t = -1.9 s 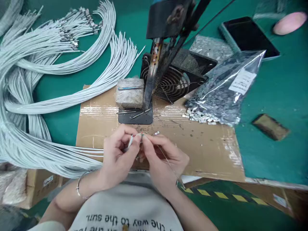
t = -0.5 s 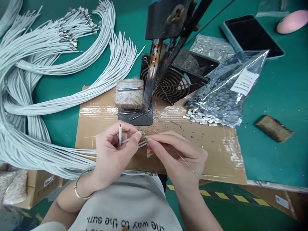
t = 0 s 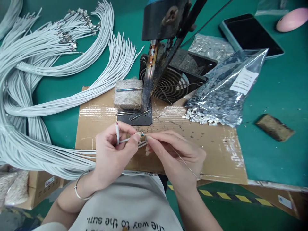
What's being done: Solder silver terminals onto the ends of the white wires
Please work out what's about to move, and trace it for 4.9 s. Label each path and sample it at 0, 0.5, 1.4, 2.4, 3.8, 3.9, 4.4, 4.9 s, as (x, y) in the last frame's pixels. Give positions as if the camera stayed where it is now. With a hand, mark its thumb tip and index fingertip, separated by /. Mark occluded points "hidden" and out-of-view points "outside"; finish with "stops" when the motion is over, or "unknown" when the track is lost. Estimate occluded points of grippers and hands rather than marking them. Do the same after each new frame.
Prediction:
bunch of white wires: (92, 154) (94, 153) (97, 151) (95, 150) (96, 143) (96, 142) stops
thin solder wire: (183, 160) (186, 153) (189, 151) (175, 145) (176, 143) stops
small silver terminal: (144, 135) (148, 137) (147, 136) (144, 127) (145, 116) stops
left hand: (140, 134)/(136, 139) (140, 137)/(139, 142) (141, 138)/(142, 141) (138, 130)/(139, 132) (138, 119)/(138, 122) stops
right hand: (148, 137)/(145, 138) (150, 133)/(150, 135) (150, 134)/(149, 135) (166, 131)/(161, 132) (153, 126)/(157, 130) (153, 125)/(157, 130) (156, 121)/(157, 127) (153, 122)/(157, 127)

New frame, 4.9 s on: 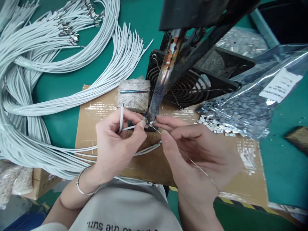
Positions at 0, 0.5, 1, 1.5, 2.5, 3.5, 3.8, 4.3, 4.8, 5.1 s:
right hand: (161, 132)/(166, 141) (162, 132)/(165, 143) (162, 132)/(165, 141) (161, 132)/(165, 141) (161, 133)/(164, 141) (162, 132)/(163, 137) (161, 133)/(162, 138) stops

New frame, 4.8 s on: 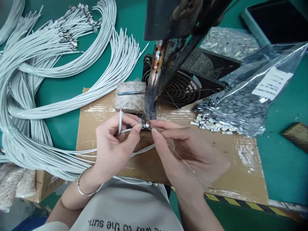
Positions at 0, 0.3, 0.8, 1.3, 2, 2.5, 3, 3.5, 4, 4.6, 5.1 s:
bunch of white wires: (92, 154) (93, 154) (96, 153) (95, 157) (94, 163) (98, 163) (97, 165) (95, 166) stops
thin solder wire: (182, 159) (182, 159) (182, 159) (181, 153) (179, 157) (201, 160) (258, 176) (210, 173) (199, 180) (200, 177) (198, 177)
small silver terminal: (147, 125) (147, 125) (148, 126) (150, 131) (151, 137) (160, 142) (163, 146) (160, 144) stops
small silver terminal: hidden hidden hidden hidden hidden hidden (193, 123) (162, 148) (150, 152) (153, 153) (154, 161)
left hand: (142, 126)/(141, 130) (141, 127)/(141, 131) (141, 129)/(141, 134) (141, 139)/(140, 142) (142, 146)/(142, 152) (145, 148)/(144, 154) (149, 154)/(149, 150) (146, 147)/(140, 151) (148, 150)/(142, 158) (148, 152)/(148, 162) (150, 159)/(146, 169)
right hand: (155, 133)/(156, 138) (154, 132)/(156, 137) (154, 133)/(156, 140) (149, 134)/(146, 134) (146, 138)/(145, 140) (205, 132)/(163, 140) (197, 127)/(194, 127) (164, 145)/(164, 147) (151, 152)/(149, 151) (155, 152)/(154, 153) (154, 159)/(154, 160)

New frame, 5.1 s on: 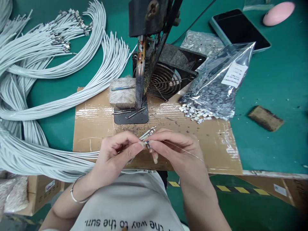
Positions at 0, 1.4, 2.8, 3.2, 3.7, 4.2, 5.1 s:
thin solder wire: (183, 150) (192, 159) (187, 158) (192, 153) (187, 156) (186, 155) (191, 156)
small silver terminal: (148, 144) (147, 142) (147, 138) (148, 136) (148, 137) stops
left hand: (144, 142)/(141, 153) (142, 143)/(141, 150) (142, 139)/(143, 143) (143, 138)/(144, 143) (143, 137)/(143, 142) (143, 138)/(141, 142) (140, 141)/(142, 145)
right hand: (147, 143)/(147, 142) (149, 143)/(146, 143) (149, 139)/(145, 139) (156, 135)/(154, 137) (150, 141)/(149, 141) (150, 140)/(149, 141) (150, 141)/(144, 142)

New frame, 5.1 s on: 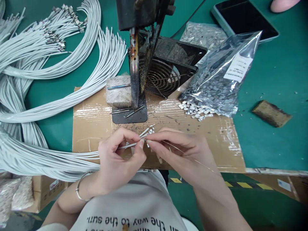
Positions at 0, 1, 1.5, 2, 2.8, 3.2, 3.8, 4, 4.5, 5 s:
bunch of white wires: (95, 155) (89, 156) (89, 154) (91, 152) (89, 147) (89, 144) stops
thin solder wire: (190, 157) (188, 149) (182, 147) (180, 145) (171, 145) (170, 138) stops
small silver terminal: (146, 139) (140, 134) (143, 132) (141, 131) (138, 116) (137, 111) stops
left hand: (139, 141)/(140, 146) (135, 131)/(133, 137) (136, 133)/(135, 138) (136, 131)/(136, 137) (130, 118)/(129, 122) (131, 113)/(130, 116) (132, 111)/(131, 115) (131, 111)/(130, 115) (131, 112)/(130, 115) (132, 113)/(129, 117)
right hand: (148, 141)/(142, 142) (152, 132)/(151, 134) (146, 129)/(144, 131) (143, 128)/(142, 130) (149, 125)/(152, 130) (145, 122)/(147, 125) (145, 116)/(149, 124) (146, 117)/(150, 124) (145, 117)/(147, 123) (144, 121)/(148, 124)

